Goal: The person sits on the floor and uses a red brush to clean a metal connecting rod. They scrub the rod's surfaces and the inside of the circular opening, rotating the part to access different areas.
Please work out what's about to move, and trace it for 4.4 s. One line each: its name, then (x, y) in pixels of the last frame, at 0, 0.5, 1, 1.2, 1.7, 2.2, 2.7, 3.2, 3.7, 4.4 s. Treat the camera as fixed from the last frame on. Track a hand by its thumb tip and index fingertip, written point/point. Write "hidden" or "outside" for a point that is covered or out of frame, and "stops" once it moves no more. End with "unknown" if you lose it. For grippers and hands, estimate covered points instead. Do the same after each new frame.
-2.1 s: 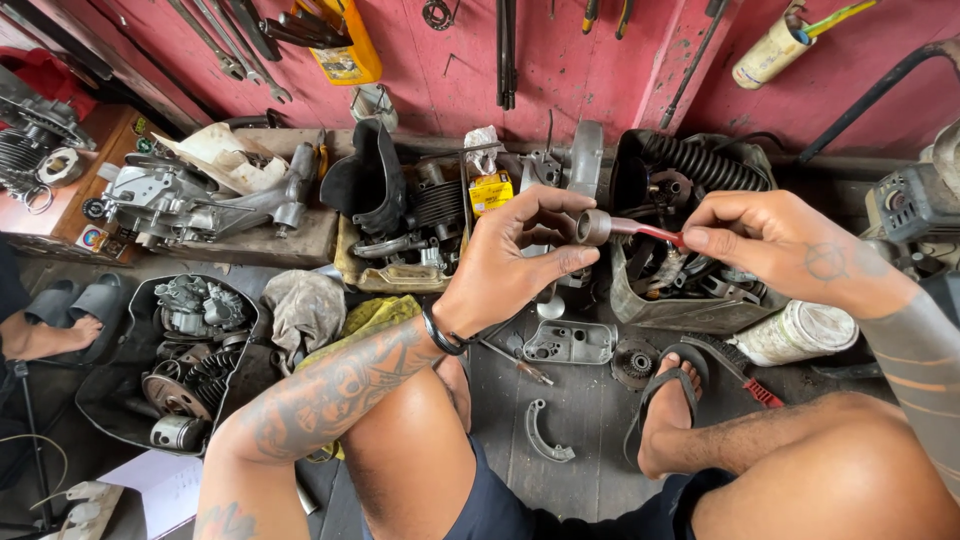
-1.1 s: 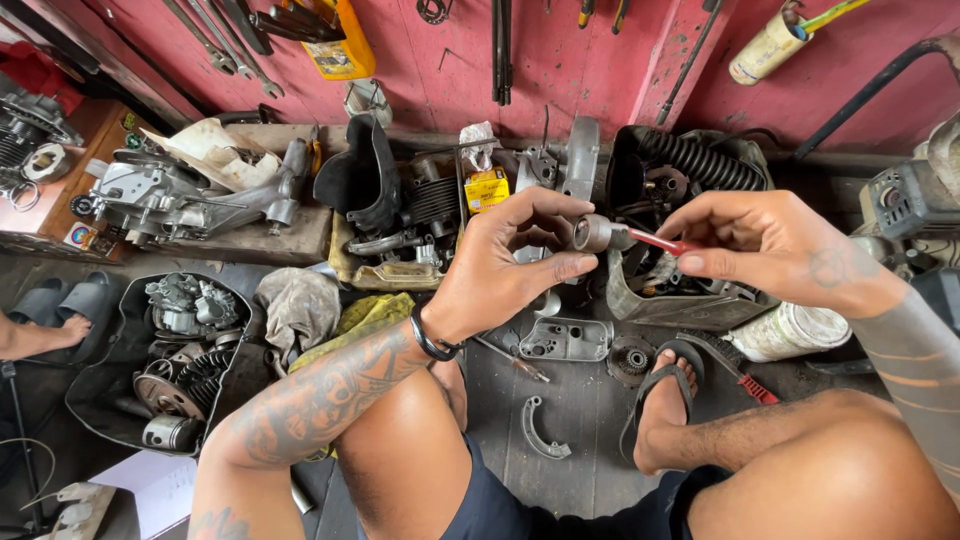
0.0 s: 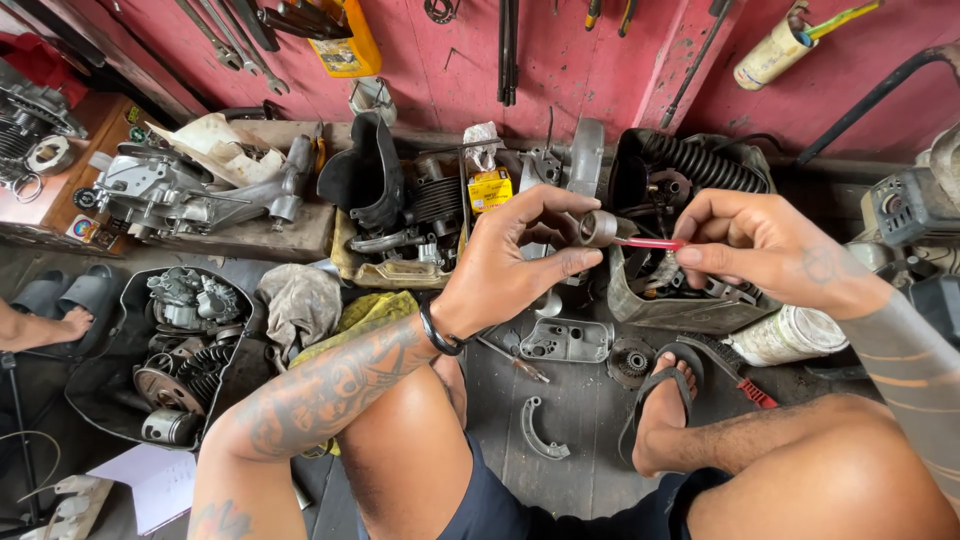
metal connecting rod: (581, 234) (577, 240) (570, 228) (559, 263) (562, 272) (562, 259) (570, 223) (570, 225) (578, 243) (585, 248)
small red brush: (663, 245) (664, 256) (657, 218) (655, 216) (606, 233) (653, 208) (657, 229) (649, 234) (642, 236) (665, 259)
left hand: (589, 262)/(593, 209) (582, 269)/(592, 224) (572, 247)/(582, 198) (575, 241)/(578, 191) (589, 255)/(585, 208) (575, 236)/(577, 188) (578, 244)/(582, 193) (578, 252)/(582, 200) (577, 270)/(590, 220) (591, 272)/(604, 221)
right hand: (689, 256)/(680, 250) (673, 235)/(688, 276) (685, 210)/(683, 245) (690, 216)/(692, 233) (629, 222)/(635, 241) (691, 213)/(688, 219) (681, 219)/(702, 257) (673, 254)/(672, 247) (675, 237)/(677, 270) (675, 239)/(715, 302)

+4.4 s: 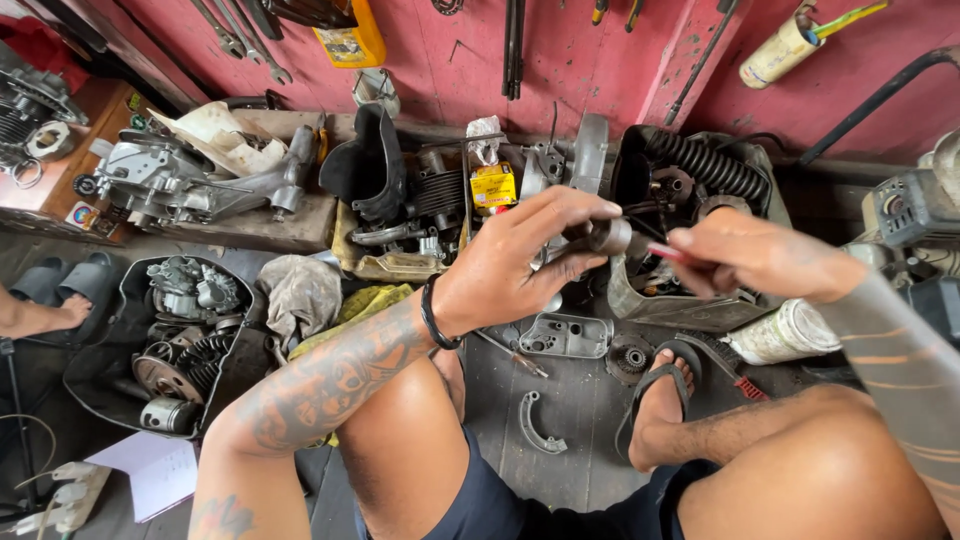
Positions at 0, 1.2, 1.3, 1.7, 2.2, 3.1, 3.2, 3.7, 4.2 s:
metal connecting rod: (591, 240) (574, 220) (572, 277) (574, 270) (521, 208) (555, 233) (552, 235) (558, 247) (568, 299)
small red brush: (669, 253) (623, 214) (627, 228) (637, 214) (652, 173) (628, 214) (626, 213) (637, 230) (660, 283)
left hand: (596, 264)/(611, 213) (577, 243)/(588, 189) (592, 256)/(602, 210) (586, 242)/(605, 195) (515, 166)/(532, 133) (552, 202)/(570, 161) (548, 201)/(565, 161) (560, 213)/(581, 173) (566, 269)/(589, 226)
right hand: (679, 233)/(718, 296) (650, 224)/(648, 216) (652, 238)/(647, 227) (672, 229)/(661, 217) (692, 203)/(684, 193) (665, 217)/(663, 198) (666, 218)/(665, 201) (676, 239)/(671, 217) (704, 286)/(698, 262)

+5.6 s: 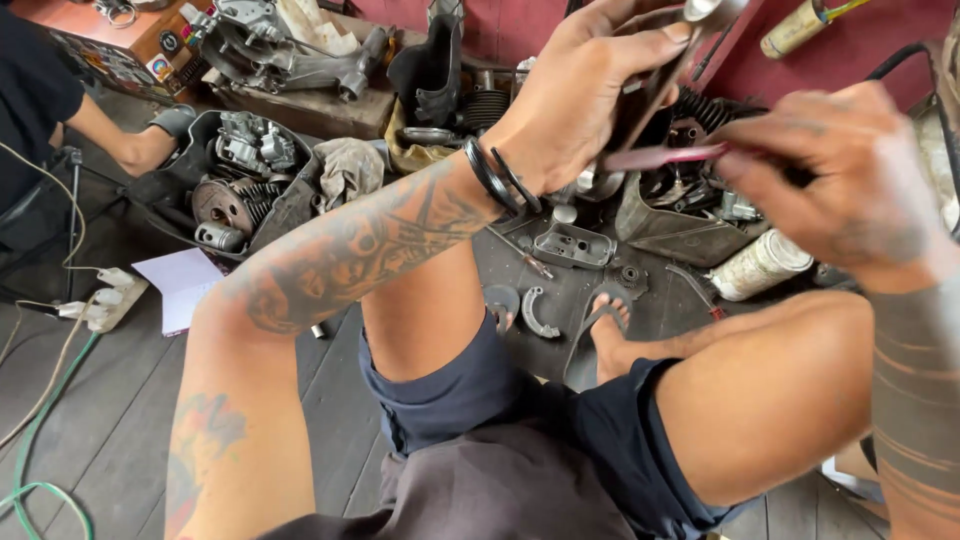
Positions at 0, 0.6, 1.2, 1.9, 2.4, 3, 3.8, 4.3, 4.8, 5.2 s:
metal connecting rod: (654, 93) (577, 92) (547, 87) (520, 88) (556, 89) (565, 114) (590, 93) (576, 99) (569, 107) (573, 109)
small red brush: (687, 154) (636, 121) (583, 115) (578, 91) (589, 99) (587, 86) (608, 111) (606, 118) (602, 113) (586, 128)
left hand: (672, 36)/(700, 14) (570, 57)/(582, 19) (537, 54)/(540, 39) (508, 69)/(501, 50) (546, 71)/(540, 59) (549, 94)/(550, 75) (581, 81)/(591, 77) (572, 82)/(583, 72) (563, 89)/(575, 78) (566, 92)/(575, 82)
right hand: (723, 162)/(729, 142) (662, 121)/(659, 114) (602, 114)/(595, 122) (591, 100)/(583, 108) (604, 112)/(599, 128) (577, 91)/(578, 109) (593, 123)/(594, 118) (621, 109)/(617, 119) (622, 108)/(620, 119) (601, 118)/(605, 128)

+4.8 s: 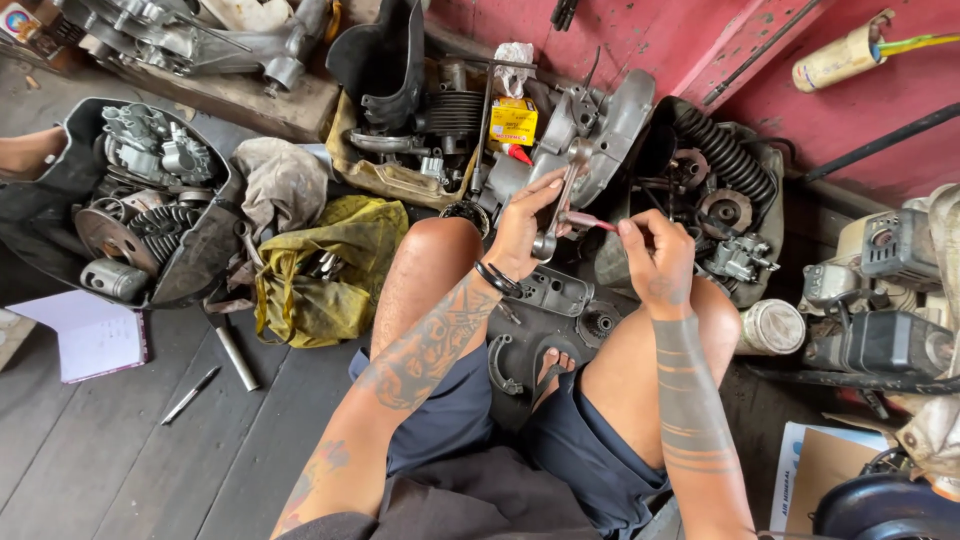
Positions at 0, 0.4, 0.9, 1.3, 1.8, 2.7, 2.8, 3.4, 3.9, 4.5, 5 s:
metal connecting rod: (561, 204) (565, 207) (565, 204) (571, 210) (575, 212) (582, 217) stops
small red brush: (600, 224) (578, 241) (606, 220) (586, 233) (632, 204) (624, 214) (630, 209) (650, 197) (645, 200) (629, 206) (628, 205)
left hand: (555, 183)/(573, 166) (559, 187)/(573, 171) (565, 181)/(582, 168) (570, 186)/(591, 175) (573, 191)/(589, 180) (582, 194)/(597, 184) (582, 196)/(597, 185) (580, 193)/(596, 180) (581, 202)/(598, 184) (579, 204)/(598, 187) (574, 206)/(588, 184)
right hand: (625, 225)/(622, 234) (598, 235)/(602, 243) (629, 213)/(628, 226) (606, 222)/(615, 235) (655, 199)/(654, 213) (649, 207)/(644, 215) (654, 204)/(650, 214) (669, 196)/(673, 209) (664, 198)/(666, 209) (655, 200)/(644, 216) (655, 204)/(643, 215)

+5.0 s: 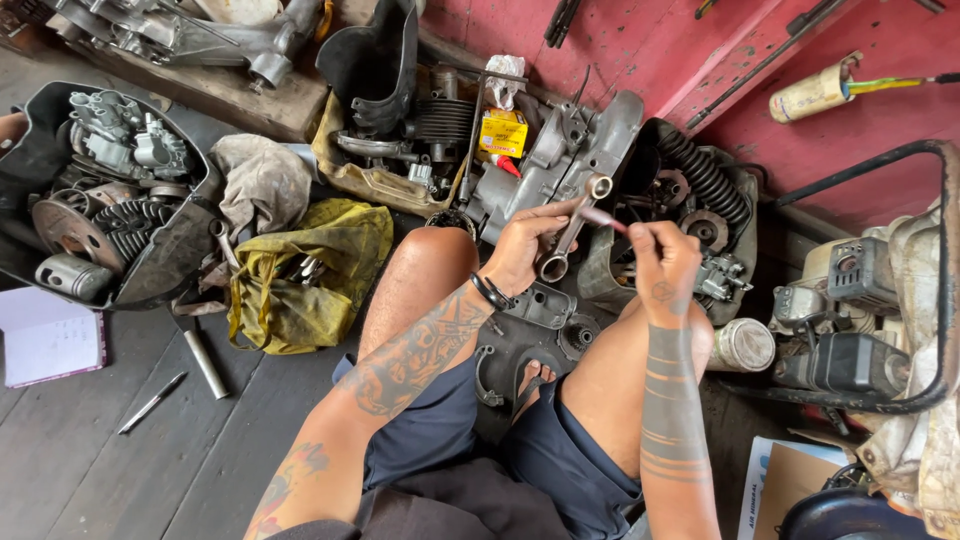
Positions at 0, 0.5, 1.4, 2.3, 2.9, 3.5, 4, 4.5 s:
metal connecting rod: (574, 228) (569, 227) (561, 222) (553, 220) (552, 221) stops
small red brush: (617, 225) (601, 231) (588, 237) (569, 254) (582, 251) (597, 242) (598, 241) (573, 255)
left hand: (563, 223)/(577, 202) (542, 204)/(570, 197) (539, 196)/(564, 193) (544, 202)/(553, 187) (547, 197)/(557, 191) (558, 202)/(564, 204) stops
right hand: (642, 225)/(631, 235) (630, 227)/(623, 241) (604, 240)/(606, 253) (586, 250)/(594, 261) (597, 250)/(603, 259) (619, 240)/(616, 249) (615, 241)/(609, 253) (592, 254)/(596, 265)

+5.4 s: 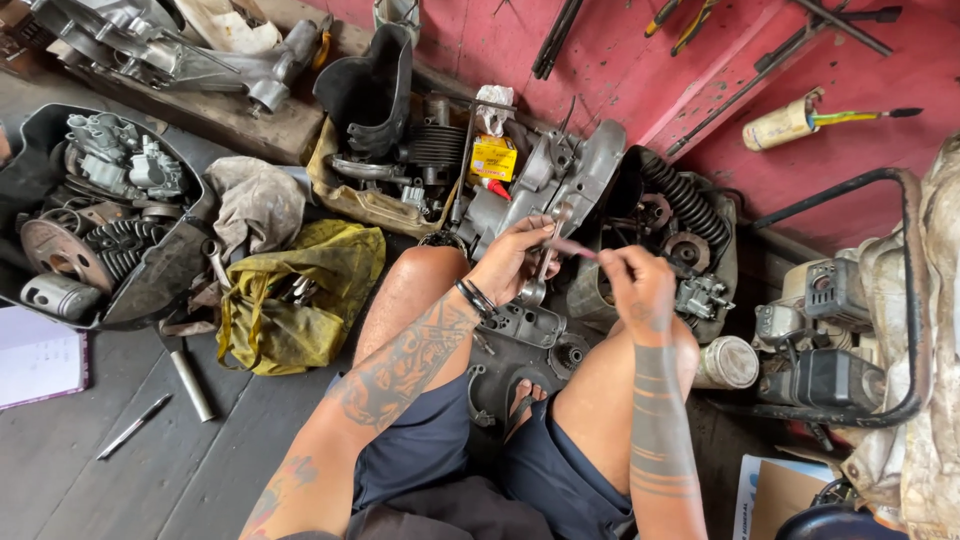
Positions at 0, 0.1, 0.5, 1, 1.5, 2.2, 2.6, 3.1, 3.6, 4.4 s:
small red brush: (585, 252) (584, 256) (569, 266) (568, 266) (591, 248) (562, 269) (585, 252) (556, 276) (557, 279) (567, 265)
right hand: (604, 252)/(604, 261) (600, 253)/(599, 264) (585, 266)/(587, 268) (585, 265)/(585, 269) (609, 251)/(605, 259) (579, 266)/(577, 277) (604, 255)/(599, 266) (573, 275)/(574, 284) (570, 277)/(574, 286) (585, 268)/(584, 276)

